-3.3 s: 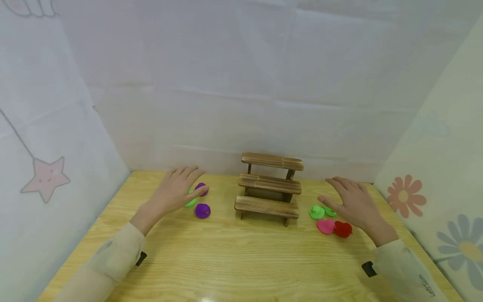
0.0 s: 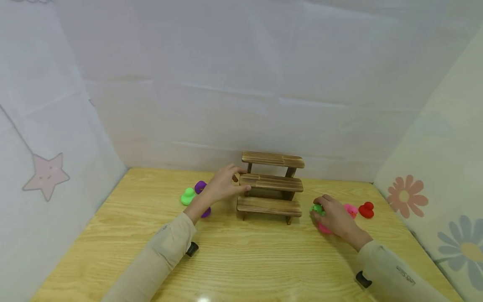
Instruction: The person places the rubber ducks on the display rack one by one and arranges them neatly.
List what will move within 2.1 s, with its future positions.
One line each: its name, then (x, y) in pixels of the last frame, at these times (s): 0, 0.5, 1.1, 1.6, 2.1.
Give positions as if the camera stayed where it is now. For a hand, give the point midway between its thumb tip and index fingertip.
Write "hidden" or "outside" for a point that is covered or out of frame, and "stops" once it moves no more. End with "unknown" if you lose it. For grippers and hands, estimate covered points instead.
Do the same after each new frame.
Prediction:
green rubber duck: (317, 209) (316, 207) (318, 201) (317, 187) (315, 169)
right hand: (307, 209) (308, 207) (310, 200) (308, 185) (307, 168)

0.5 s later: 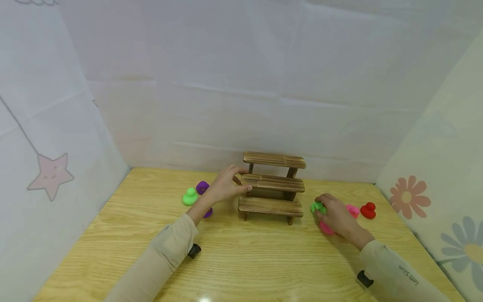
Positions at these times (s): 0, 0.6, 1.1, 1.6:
green rubber duck: (318, 207) (320, 202) (319, 187) (317, 169)
right hand: (310, 207) (311, 200) (310, 186) (309, 168)

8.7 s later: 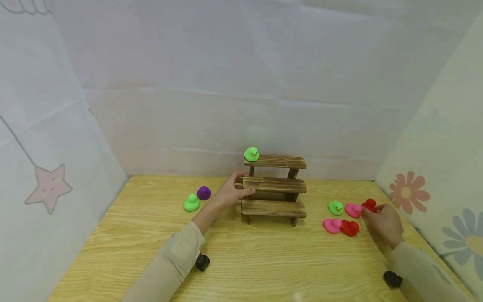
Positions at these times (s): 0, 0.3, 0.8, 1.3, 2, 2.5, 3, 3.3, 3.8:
red rubber duck: (369, 206) (368, 204) (366, 204) (368, 202) (363, 198) (349, 188) (331, 174) (317, 166) (295, 156)
right hand: (364, 210) (364, 207) (363, 202) (360, 201) (356, 196) (343, 188) (326, 175) (312, 167) (290, 157)

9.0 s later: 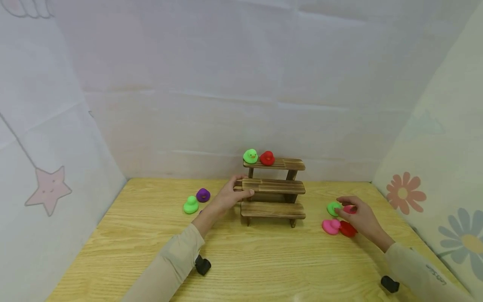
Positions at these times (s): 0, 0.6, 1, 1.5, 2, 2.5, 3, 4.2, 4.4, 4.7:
green rubber duck: (334, 209) (333, 208) (334, 209) (334, 208) (334, 208) (335, 202) (333, 192) (309, 167) (304, 164) (294, 163)
right hand: (330, 205) (329, 207) (329, 208) (328, 208) (328, 208) (329, 200) (327, 190) (304, 168) (299, 165) (289, 163)

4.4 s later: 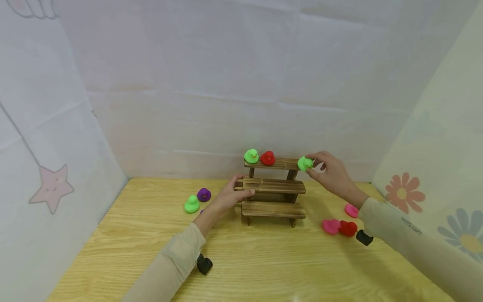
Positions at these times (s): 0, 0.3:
green rubber duck: (305, 164) (295, 162)
right hand: (300, 165) (289, 162)

